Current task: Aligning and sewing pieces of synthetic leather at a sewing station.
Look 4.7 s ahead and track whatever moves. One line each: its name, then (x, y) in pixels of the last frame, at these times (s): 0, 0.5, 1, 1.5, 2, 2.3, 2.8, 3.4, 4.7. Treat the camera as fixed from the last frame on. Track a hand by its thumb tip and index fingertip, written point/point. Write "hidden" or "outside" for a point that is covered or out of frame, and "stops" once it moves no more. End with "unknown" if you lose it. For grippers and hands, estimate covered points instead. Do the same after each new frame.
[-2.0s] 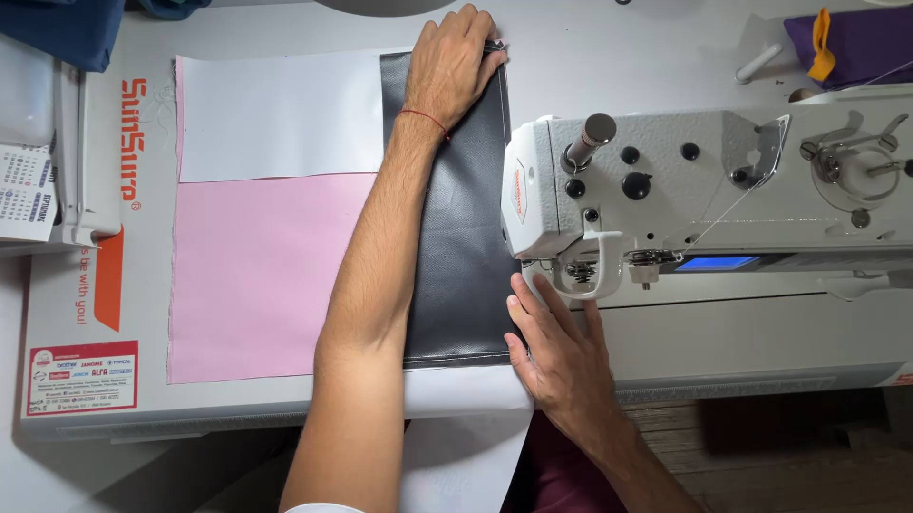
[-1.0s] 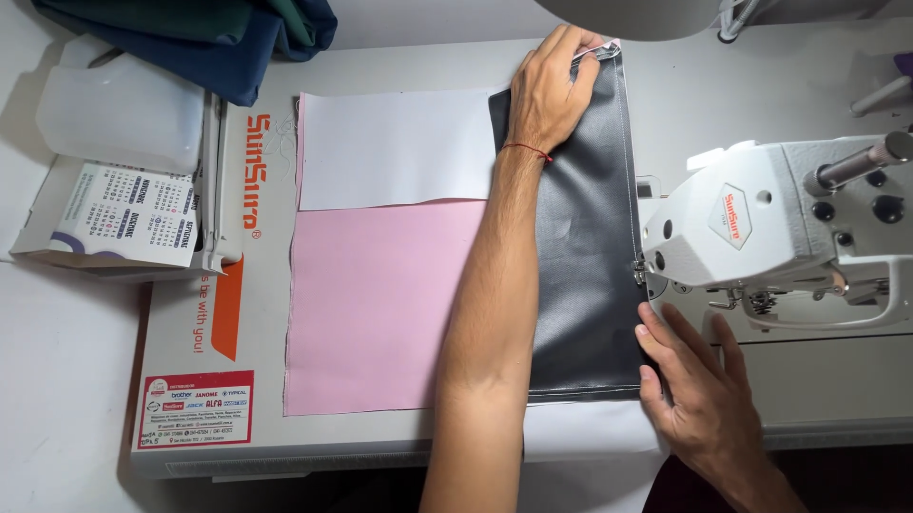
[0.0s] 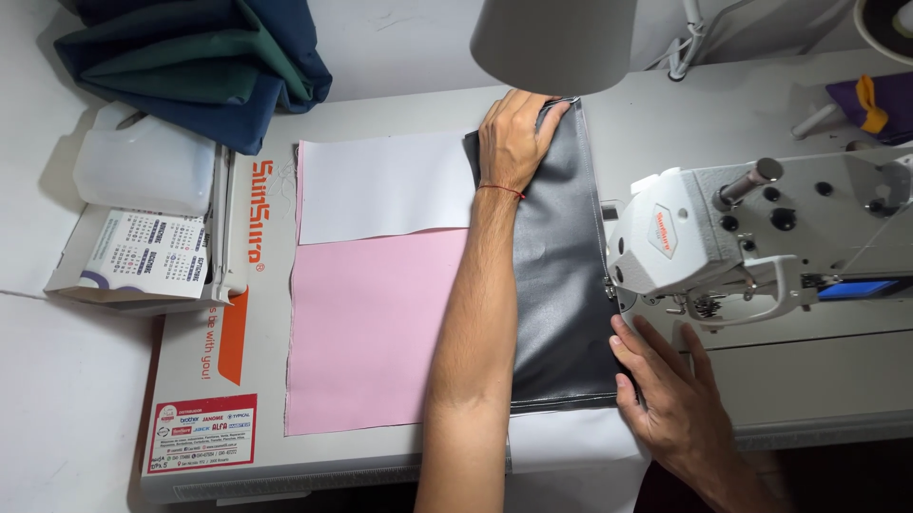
pink, white and black synthetic leather piece: (468, 285) (492, 300) (532, 309) (520, 308) (523, 304) (518, 302) (514, 298) (514, 294) (516, 283)
left hand: (564, 104)/(553, 98) (598, 146)/(591, 123) (662, 427)/(667, 351) (649, 425)/(654, 349) (640, 417)/(649, 356) (641, 420)/(646, 358) (635, 414)/(639, 351) (624, 407)/(642, 329) (627, 391)/(635, 314)
right hand: (621, 384)/(615, 346) (643, 393)/(644, 356) outside outside/(693, 471) outside/(681, 455) outside/(679, 447) (655, 384)/(650, 343) (658, 384)/(653, 343) (657, 364)/(655, 327)

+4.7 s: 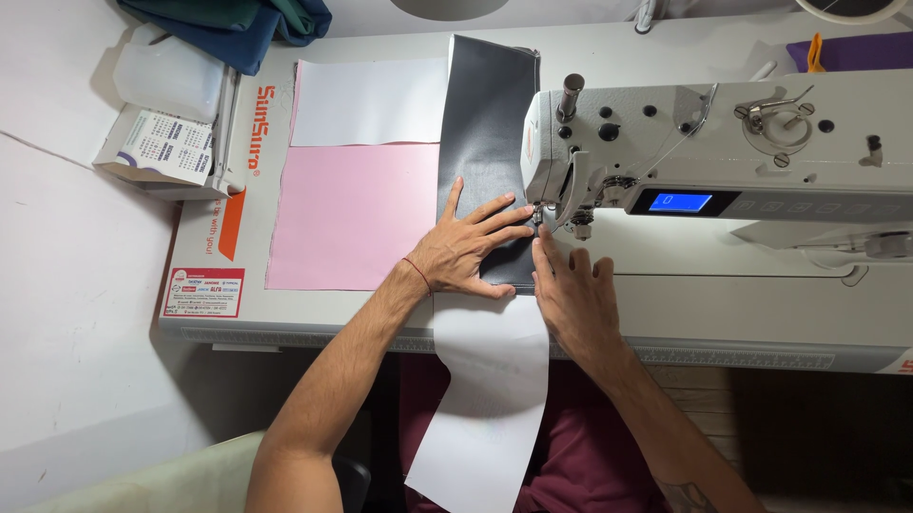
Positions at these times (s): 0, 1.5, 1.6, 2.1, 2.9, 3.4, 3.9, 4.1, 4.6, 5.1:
pink, white and black synthetic leather piece: (429, 191) (432, 175) (432, 175) (434, 165) (436, 154) (436, 149) (435, 148) (436, 146) stops
left hand: (511, 289)/(530, 230) (511, 275)/(526, 218) (512, 273)/(526, 215) (511, 261)/(526, 206) (512, 250)/(526, 196) (511, 245)/(526, 191) (501, 248)/(521, 214) (500, 244)/(525, 221) (529, 242)/(535, 192) (530, 239)/(537, 184)
right hand: (535, 268)/(537, 238) (528, 285)/(527, 258) (531, 284)/(527, 256) (530, 273)/(530, 244) (530, 262)/(538, 232) (525, 290)/(528, 260) (522, 294)/(528, 262) (524, 292)/(529, 260) stops

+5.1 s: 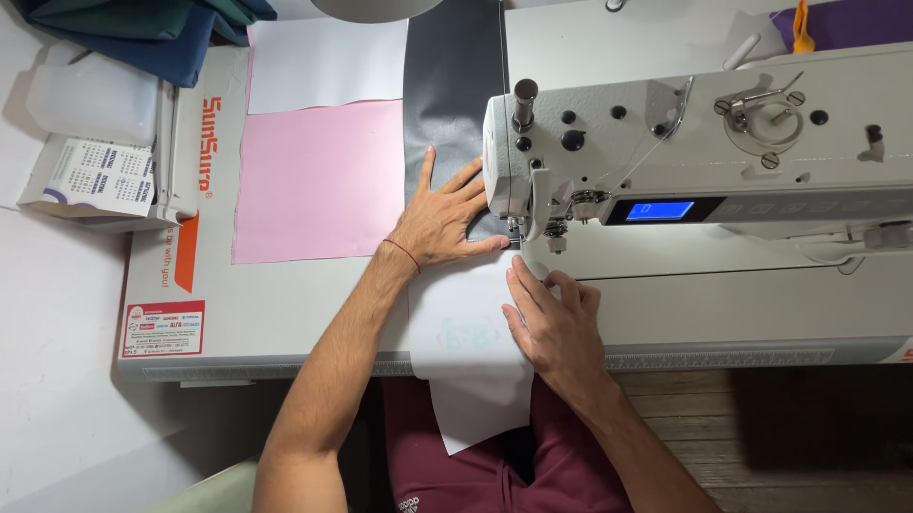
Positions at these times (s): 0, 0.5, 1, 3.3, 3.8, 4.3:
pink, white and black synthetic leather piece: (397, 150) (398, 145) (398, 140) (389, 138) (392, 136) (382, 137)
left hand: (503, 242)/(506, 183) (503, 233)/(506, 176) (503, 228)/(505, 172) (497, 234)/(498, 239) (501, 234)/(500, 238) (498, 242)/(493, 244)

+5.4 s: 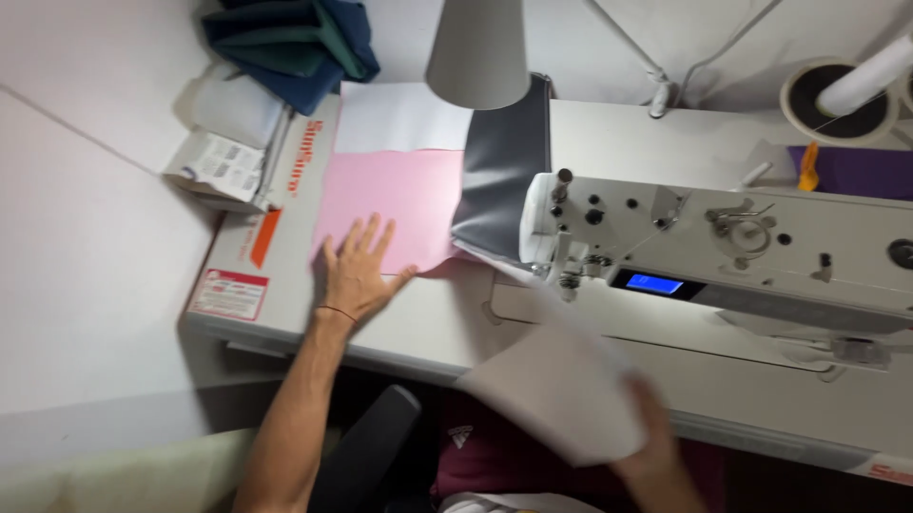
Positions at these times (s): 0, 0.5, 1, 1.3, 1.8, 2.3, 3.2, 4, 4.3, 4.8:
pink, white and black synthetic leather piece: (454, 192) (439, 311) (439, 387) (442, 387) (433, 376) (440, 368) (434, 364) (438, 371) (430, 358) (419, 376)
left hand: (413, 267)/(392, 222) (445, 399)/(434, 401) (571, 404)/(542, 340) (514, 321)/(525, 308) (452, 285)/(479, 284) (461, 289)/(484, 294) (528, 298)/(509, 287) (529, 287)/(521, 279) (527, 272)/(521, 269) (510, 303)/(530, 294)
right hand: (594, 437)/(623, 383) (734, 345)/(718, 336) (769, 340)/(778, 344) (807, 378)/(815, 363) (628, 473)/(605, 414) (600, 506)/(581, 498) (717, 477)/(687, 460) outside/(586, 508) (492, 507)/outside (453, 506)/outside

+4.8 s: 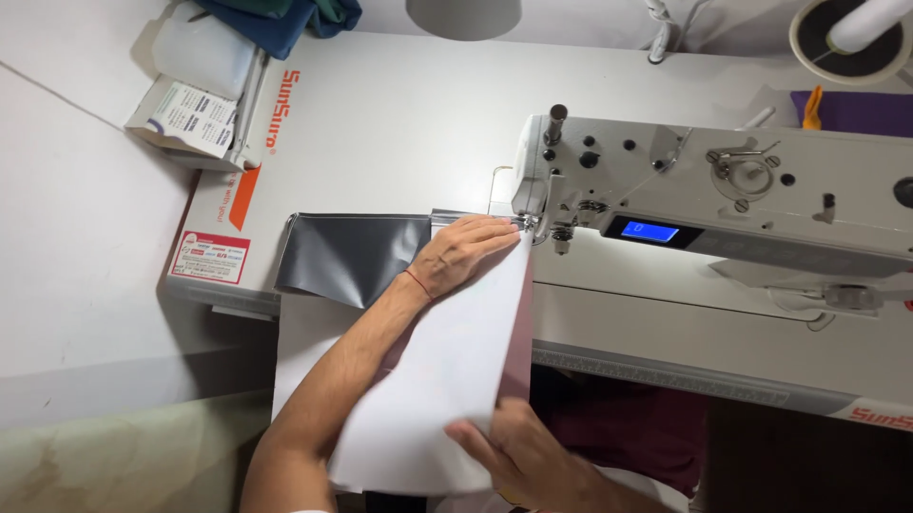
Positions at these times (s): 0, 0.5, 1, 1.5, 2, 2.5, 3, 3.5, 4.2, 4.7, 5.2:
pink, white and black synthetic leather piece: (411, 321) (410, 308) (405, 314) (406, 310) (399, 317) (397, 312) (394, 313) (396, 319) (393, 325) stops
left hand: (499, 247)/(519, 236) (492, 240)/(525, 234) (501, 251)/(508, 251) (509, 269)/(516, 253) (515, 262)/(522, 250) (545, 261)/(527, 244) (553, 286)/(523, 257) (514, 290)/(521, 247) (506, 324)/(509, 276) (498, 355)/(510, 301) (489, 334)/(492, 324)
right hand: (452, 439)/(495, 473) (466, 458)/(469, 446) (482, 395)/(450, 376) (501, 352)/(507, 343) (499, 338)/(491, 313) (509, 339)/(504, 316) (519, 337)/(519, 311) (518, 410)/(504, 395) (491, 461)/(498, 480) (496, 470)/(504, 481) (496, 464)/(508, 478)

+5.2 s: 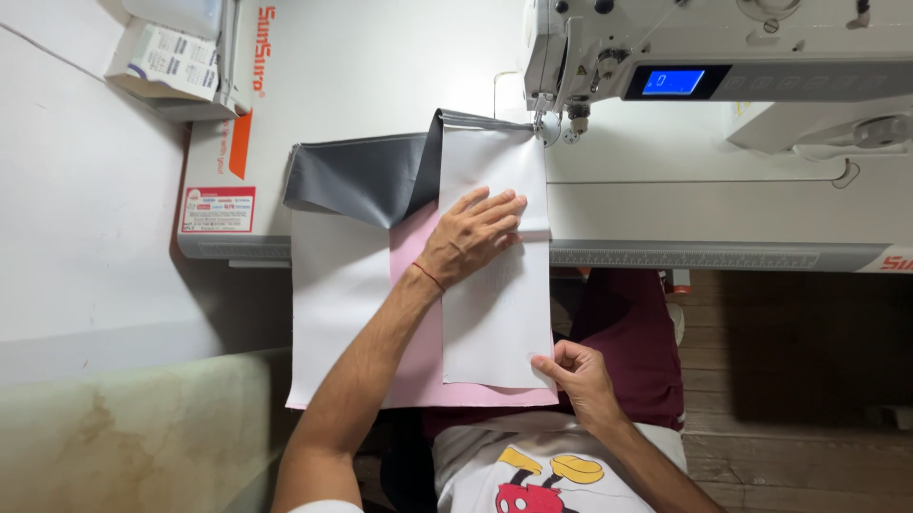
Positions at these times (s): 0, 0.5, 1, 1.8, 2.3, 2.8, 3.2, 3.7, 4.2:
left hand: (515, 233)/(516, 221) (514, 230)/(517, 225) (512, 236)/(516, 231) (528, 252)/(533, 218) (385, 231)/(382, 237) (304, 374)/(297, 369) (296, 378)/(288, 375) (310, 334)/(287, 325) (539, 242)/(535, 178)
right hand: (537, 363)/(551, 375) (537, 368)/(546, 373) (537, 376)/(536, 369) (538, 367)/(546, 377) (549, 368)/(558, 379) (543, 363)/(549, 364) (542, 363)/(551, 369) (543, 369)/(550, 374) (532, 381)/(526, 350)

